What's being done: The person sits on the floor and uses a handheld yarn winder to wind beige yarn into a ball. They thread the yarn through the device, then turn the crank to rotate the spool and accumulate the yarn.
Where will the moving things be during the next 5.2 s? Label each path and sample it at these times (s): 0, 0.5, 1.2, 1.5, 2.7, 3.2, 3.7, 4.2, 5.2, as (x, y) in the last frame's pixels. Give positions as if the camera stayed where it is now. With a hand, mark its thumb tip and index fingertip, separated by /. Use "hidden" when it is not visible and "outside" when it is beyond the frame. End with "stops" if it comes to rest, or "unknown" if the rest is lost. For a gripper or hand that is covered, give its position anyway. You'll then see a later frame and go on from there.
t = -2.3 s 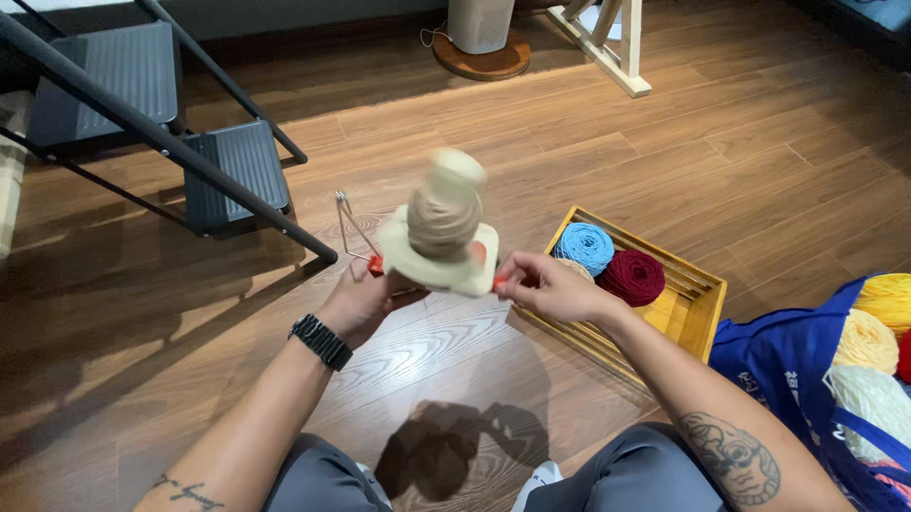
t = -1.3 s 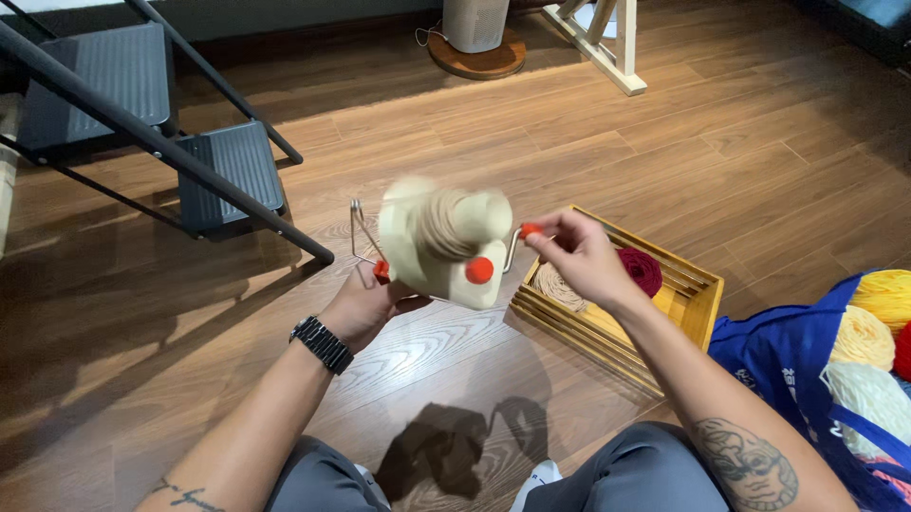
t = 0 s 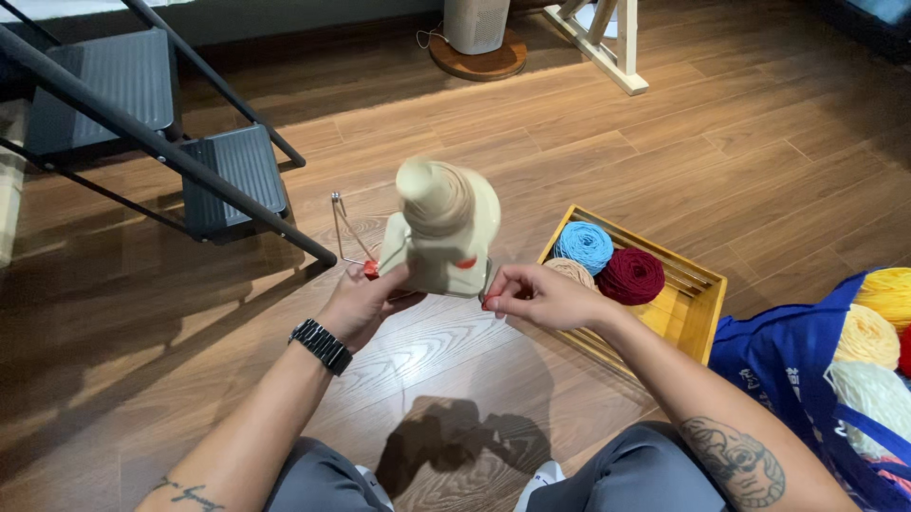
left hand: (416, 268)/(413, 256) (428, 261)/(430, 247) (428, 278)/(423, 260) (418, 267)/(409, 252) (429, 267)/(429, 246) (423, 274)/(417, 254) (417, 258)/(417, 245) (424, 265)/(428, 250) (428, 271)/(426, 249)
right hand: (488, 305)/(489, 304) (507, 256)/(512, 247) (520, 244)/(519, 237) (494, 296)/(493, 292) (511, 259)/(513, 252) (516, 248)/(515, 244) (493, 298)/(493, 298) (508, 267)/(509, 264) (531, 230)/(526, 223)

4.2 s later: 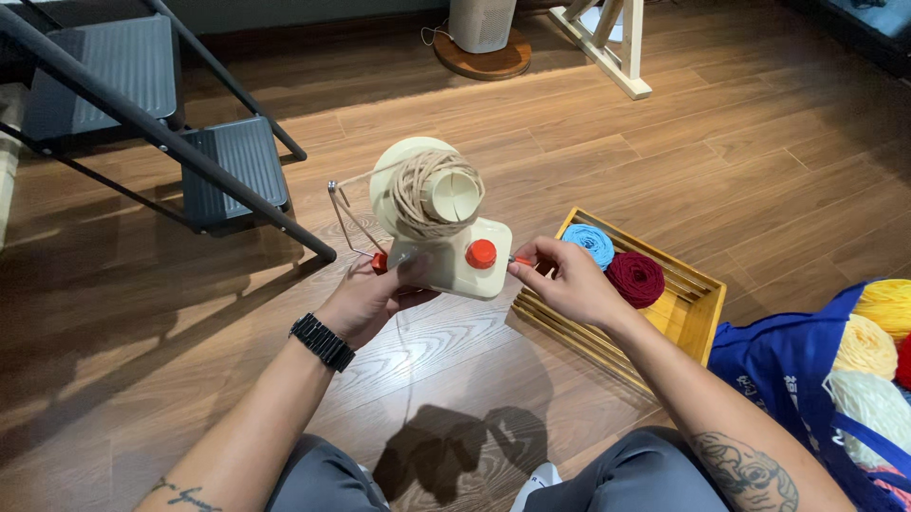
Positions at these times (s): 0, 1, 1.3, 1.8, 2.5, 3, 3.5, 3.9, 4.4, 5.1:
cream yarn winder with red crank and wound beige yarn: (441, 233) (453, 246) (419, 224) (454, 237) (441, 234) (452, 249) (442, 231) (448, 234) (455, 237) (438, 240)
left hand: (430, 264)/(434, 249) (433, 270)/(431, 248) (409, 259)/(406, 252) (436, 271)/(436, 259) (425, 269)/(424, 251) (441, 278)/(440, 259) (424, 267)/(418, 251) (435, 263)/(437, 248) (442, 268)/(441, 250) (428, 269)/(424, 257)
right hand: (513, 268)/(515, 264) (538, 231)/(534, 224) (494, 287)/(491, 284) (525, 248)/(523, 239) (501, 313)/(501, 316) (534, 243)/(531, 233) (511, 292)/(506, 284) (516, 267)/(517, 261) (531, 241)/(530, 229) (531, 259)/(528, 251)

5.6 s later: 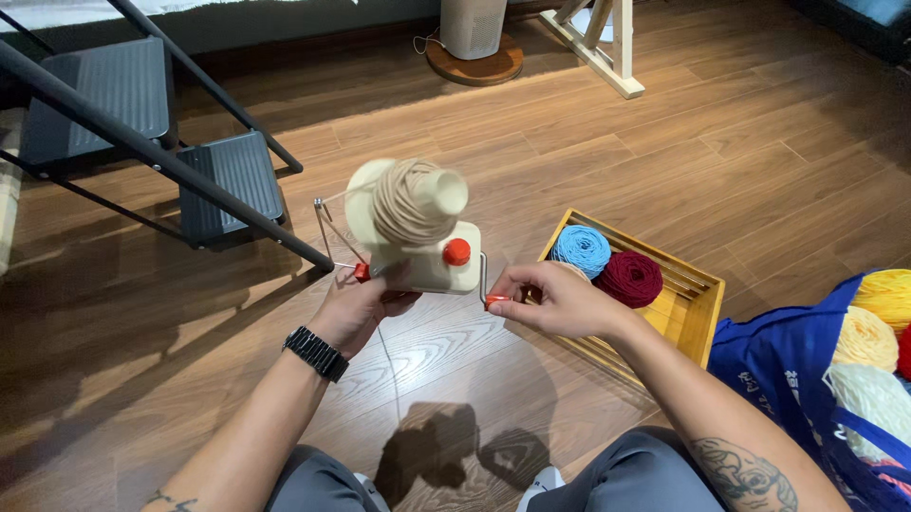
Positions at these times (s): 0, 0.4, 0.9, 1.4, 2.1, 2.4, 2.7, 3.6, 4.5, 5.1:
cream yarn winder with red crank and wound beige yarn: (419, 236) (442, 239) (442, 248) (441, 250) (443, 247) (425, 245) (423, 239) (431, 240) (440, 253) (434, 249)
left hand: (415, 268)/(411, 254) (425, 272)/(427, 260) (429, 282)/(429, 261) (432, 279)/(431, 262) (433, 279)/(430, 261) (420, 278)/(413, 259) (416, 268)/(413, 257) (413, 270)/(410, 258) (429, 287)/(429, 262) (419, 280)/(417, 266)
right hand: (494, 311)/(496, 306) (514, 267)/(514, 258) (527, 240)/(527, 227) (526, 243)/(527, 232) (529, 240)/(529, 228) (515, 262)/(515, 250) (493, 320)/(497, 316) (506, 280)/(504, 269) (525, 249)/(525, 234) (501, 324)/(498, 318)

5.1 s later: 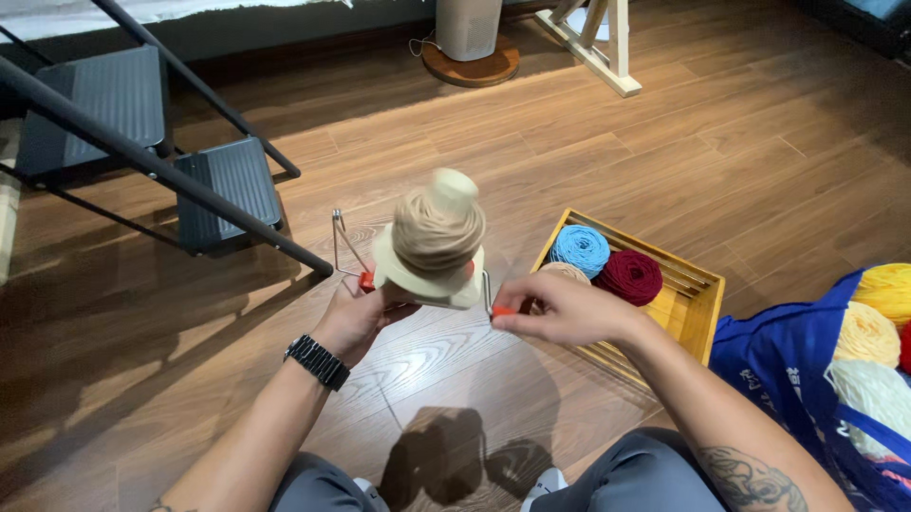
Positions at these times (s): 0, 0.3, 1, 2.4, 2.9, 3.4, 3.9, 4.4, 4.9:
cream yarn winder with red crank and wound beige yarn: (431, 252) (438, 257) (442, 258) (436, 258) (413, 233) (439, 254) (426, 237) (439, 248) (438, 255)
left hand: (418, 283)/(416, 269) (431, 286)/(429, 266) (432, 288)/(430, 272) (426, 289)/(419, 267) (408, 265)/(408, 257) (429, 285)/(428, 268) (412, 269)/(412, 264) (419, 280)/(425, 275) (427, 284)/(428, 267)
right hand: (500, 326)/(497, 320) (501, 305)/(509, 300) (525, 256)/(522, 241) (519, 265)/(515, 254) (489, 311)/(490, 310) (524, 249)/(520, 235) (488, 316)/(495, 318) (513, 277)/(508, 267) (522, 252)/(517, 239)

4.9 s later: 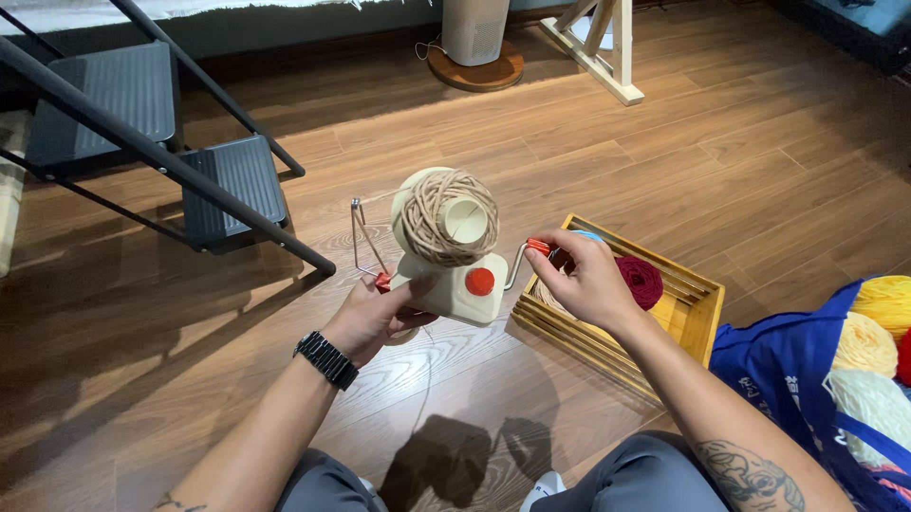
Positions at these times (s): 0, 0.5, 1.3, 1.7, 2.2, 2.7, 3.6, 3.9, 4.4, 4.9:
cream yarn winder with red crank and wound beige yarn: (447, 255) (431, 249) (450, 253) (442, 248) (431, 257) (464, 266) (445, 252) (456, 262) stops
right hand: (530, 254)/(525, 241) (520, 279)/(514, 269) (535, 250)/(529, 234) (499, 329)/(506, 328) (523, 278)/(512, 269) (514, 299)/(518, 299) (502, 320)/(511, 323) (520, 280)/(521, 280) (525, 264)/(520, 256) (532, 277)/(530, 281)

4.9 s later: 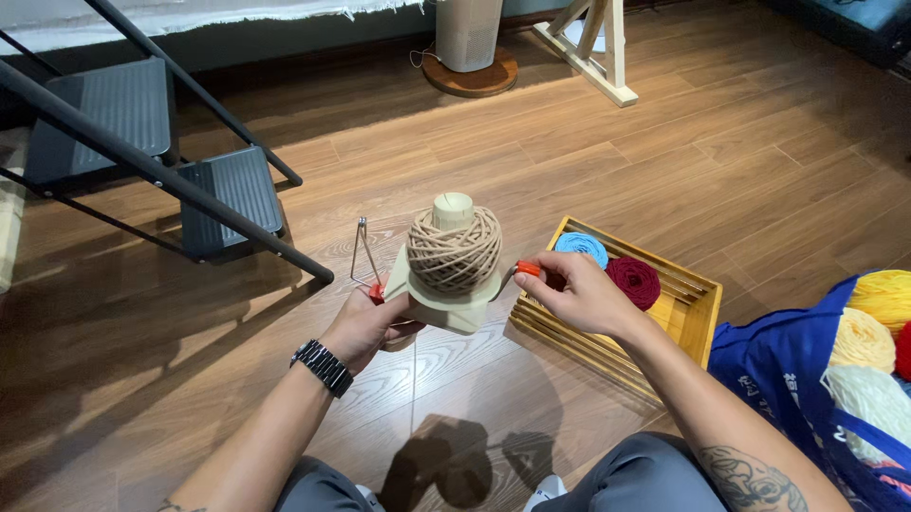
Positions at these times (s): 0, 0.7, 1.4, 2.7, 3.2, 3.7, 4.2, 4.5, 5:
cream yarn winder with red crank and wound beige yarn: (448, 273) (428, 263) (436, 259) (439, 275) (428, 260) (443, 271) (436, 260) (444, 267) (445, 267)
right hand: (524, 279)/(523, 283) (491, 347)/(500, 357) (489, 345)/(508, 347) (523, 267)/(521, 262) (489, 345)/(505, 349) (521, 278)/(520, 276) (510, 313)/(513, 320) (502, 328)/(524, 336) (500, 332)/(523, 340)

